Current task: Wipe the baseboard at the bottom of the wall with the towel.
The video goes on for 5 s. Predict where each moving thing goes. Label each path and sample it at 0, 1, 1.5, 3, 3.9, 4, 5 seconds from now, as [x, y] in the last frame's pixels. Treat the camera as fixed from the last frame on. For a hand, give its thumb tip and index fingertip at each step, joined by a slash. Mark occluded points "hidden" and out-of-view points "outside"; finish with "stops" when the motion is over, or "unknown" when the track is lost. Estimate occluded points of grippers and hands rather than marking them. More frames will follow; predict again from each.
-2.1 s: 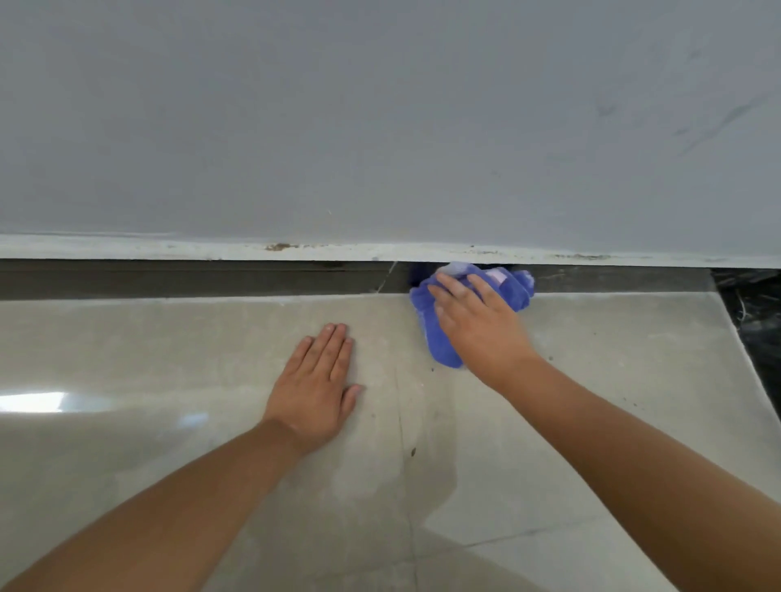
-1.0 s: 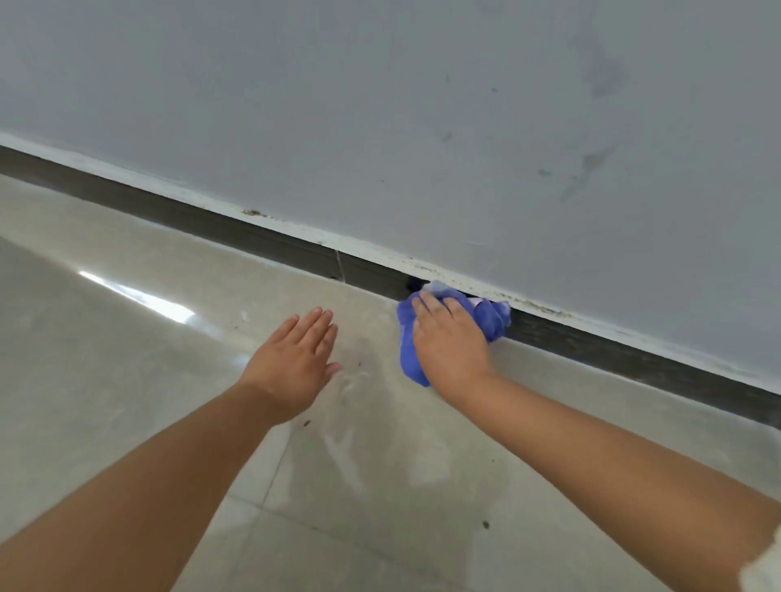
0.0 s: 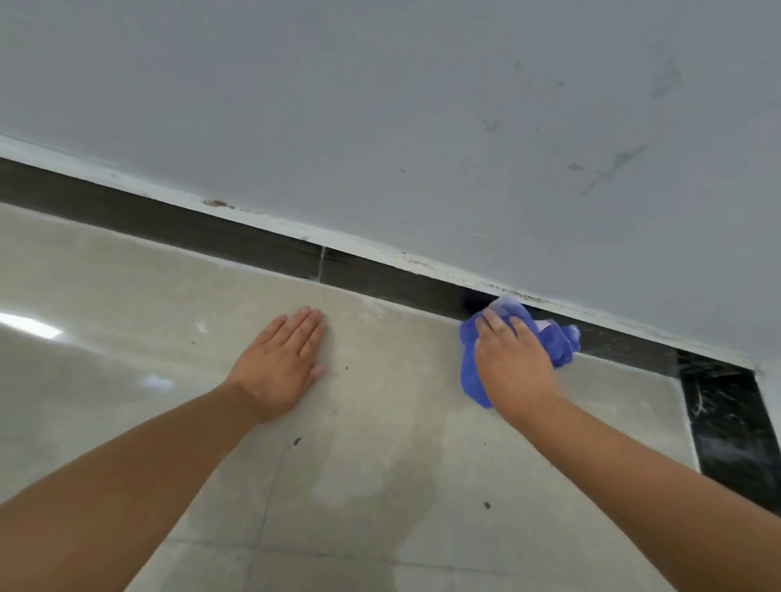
blue towel: [512, 344] [434, 333] [434, 311] [537, 342] [492, 329] [509, 330] [608, 360]
left hand: [337, 347]/[315, 318] [279, 346]/[253, 333] [285, 366]/[263, 347] [382, 410]/[354, 382] [373, 402]/[348, 350] [364, 396]/[355, 344] [403, 437]/[393, 365]
right hand: [479, 356]/[470, 319] [410, 356]/[394, 303] [397, 324]/[391, 289] [506, 377]/[515, 354] [461, 361]/[462, 324] [492, 398]/[492, 368] [589, 370]/[574, 340]

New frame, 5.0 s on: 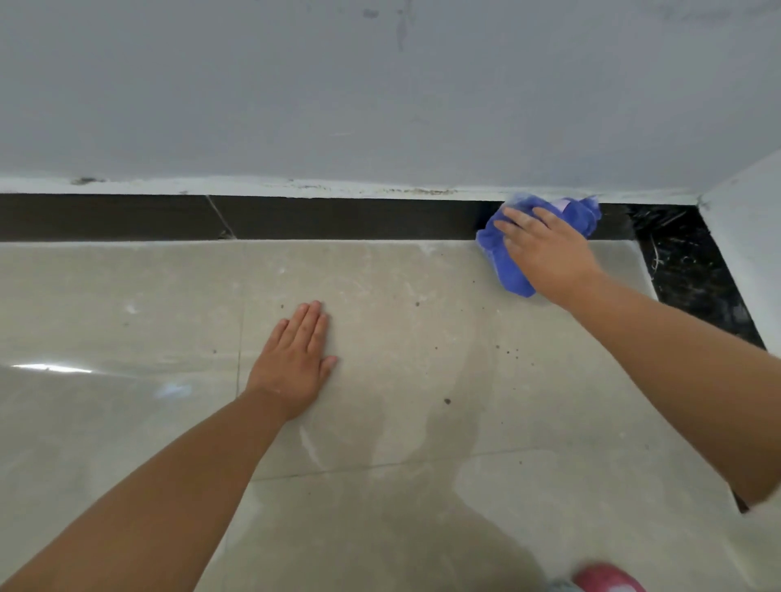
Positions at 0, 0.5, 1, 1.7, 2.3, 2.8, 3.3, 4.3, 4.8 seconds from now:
blue towel: [533, 236] [529, 252] [563, 245] [480, 248] [608, 271] [550, 240] [618, 254] [644, 241] [671, 248]
left hand: [331, 355]/[325, 297] [338, 351]/[322, 301] [343, 348]/[325, 295] [389, 319]/[365, 318] [398, 314]/[366, 311] [491, 310]/[439, 265] [505, 293]/[492, 254] [536, 311]/[500, 316] [531, 303]/[511, 289]
right hand: [516, 251]/[500, 227] [517, 267]/[498, 240] [547, 261]/[532, 234] [460, 260]/[447, 229] [587, 286]/[571, 254] [537, 259]/[530, 247] [608, 266]/[585, 244] [626, 255]/[618, 220] [655, 266]/[645, 250]

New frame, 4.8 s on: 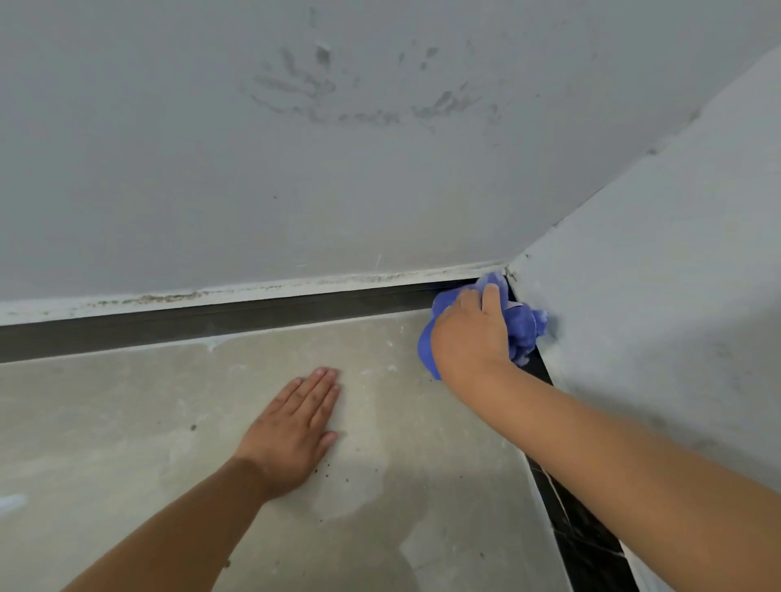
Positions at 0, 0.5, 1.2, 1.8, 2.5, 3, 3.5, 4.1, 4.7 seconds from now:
blue towel: [484, 323] [497, 319] [506, 327] [494, 321] [411, 339] [487, 320] [501, 332] [526, 430] [515, 363]
left hand: [335, 407]/[327, 380] [335, 408]/[329, 378] [336, 407]/[329, 377] [338, 408]/[328, 380] [340, 412]/[329, 380] [338, 414]/[324, 383] [380, 397]/[361, 370] stops
right hand: [469, 346]/[463, 325] [474, 338]/[479, 310] [478, 350]/[472, 301] [473, 339]/[467, 315] [389, 354]/[371, 315] [449, 339]/[443, 329] [494, 357]/[473, 311] [502, 442]/[499, 381] [481, 365]/[490, 327]

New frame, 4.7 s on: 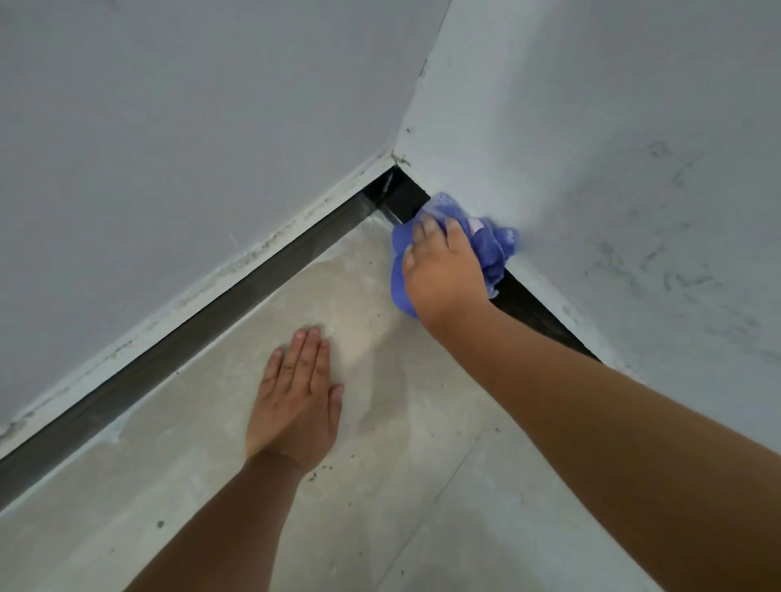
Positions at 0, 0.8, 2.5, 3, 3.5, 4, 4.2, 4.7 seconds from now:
blue towel: [450, 253] [565, 377] [564, 368] [613, 406] [527, 326] [639, 421] [581, 387] [502, 298]
left hand: [339, 362]/[310, 346] [329, 386]/[308, 351] [334, 362]/[313, 346] [341, 383]/[326, 333] [341, 365]/[312, 350] [334, 384]/[316, 349] [335, 385]/[315, 353] [344, 368]/[315, 356]
right hand: [419, 274]/[409, 228] [527, 389]/[522, 334] [530, 380]/[526, 327] [575, 425]/[558, 365] [486, 355]/[469, 304] [589, 444]/[570, 391] [548, 406]/[525, 345] [469, 324]/[459, 281]

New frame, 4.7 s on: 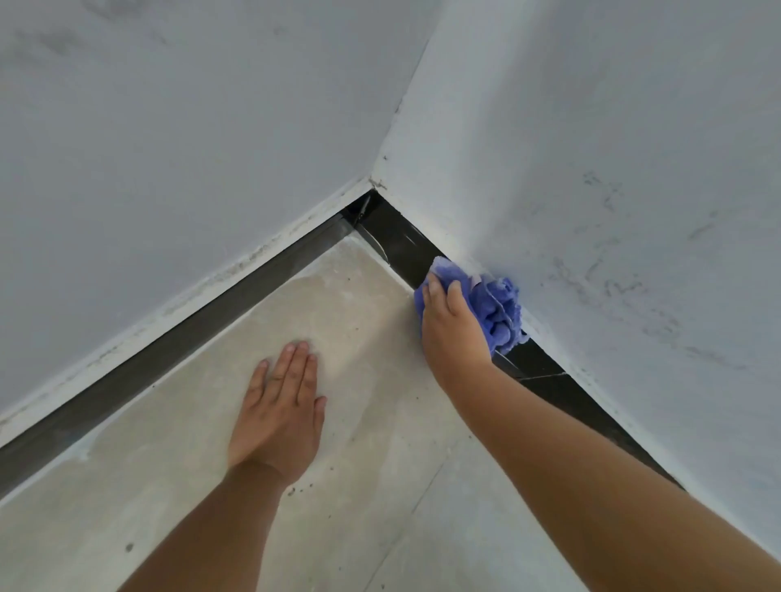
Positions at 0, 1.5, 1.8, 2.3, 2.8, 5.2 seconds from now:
blue towel: [470, 309] [559, 409] [633, 485] [609, 447] [591, 473] [697, 545]
left hand: [323, 377]/[292, 369] [445, 495]/[428, 401] [464, 504]/[423, 481] [476, 518]/[422, 486] [458, 519]/[411, 473] [458, 519]/[410, 474]
right hand: [441, 333]/[430, 295] [540, 423]/[522, 372] [612, 498]/[592, 447] [587, 471]/[569, 425] [580, 495]/[552, 444] [667, 551]/[643, 505]

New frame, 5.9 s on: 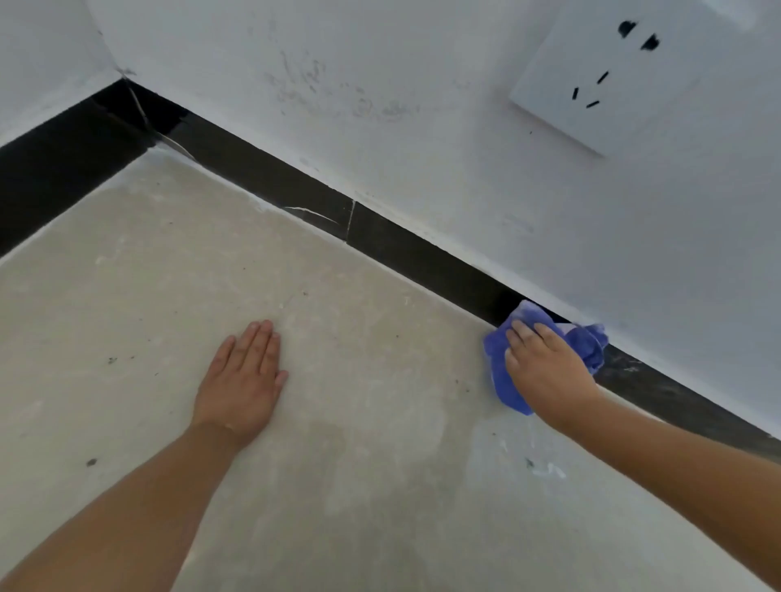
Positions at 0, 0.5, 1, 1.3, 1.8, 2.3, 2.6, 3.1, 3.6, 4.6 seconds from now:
blue towel: [541, 353] [586, 369] [541, 353] [609, 390] [549, 362] [688, 434] [518, 351] [565, 355] [616, 411] [719, 432]
left hand: [279, 361]/[254, 345] [481, 393]/[480, 352] [456, 416]/[437, 397] [475, 412]/[459, 364] [474, 404]/[437, 396] [473, 393]/[436, 384] [419, 369]/[389, 356] [410, 368]/[386, 352] [506, 433]/[473, 412] [622, 514]/[580, 455]
right hand: [522, 373]/[502, 334] [557, 385]/[552, 346] [522, 353]/[513, 322] [589, 422]/[589, 390] [533, 368]/[526, 350] [672, 470]/[684, 447] [487, 371]/[494, 336] [534, 369]/[520, 338] [590, 417]/[573, 374] [699, 436]/[670, 399]

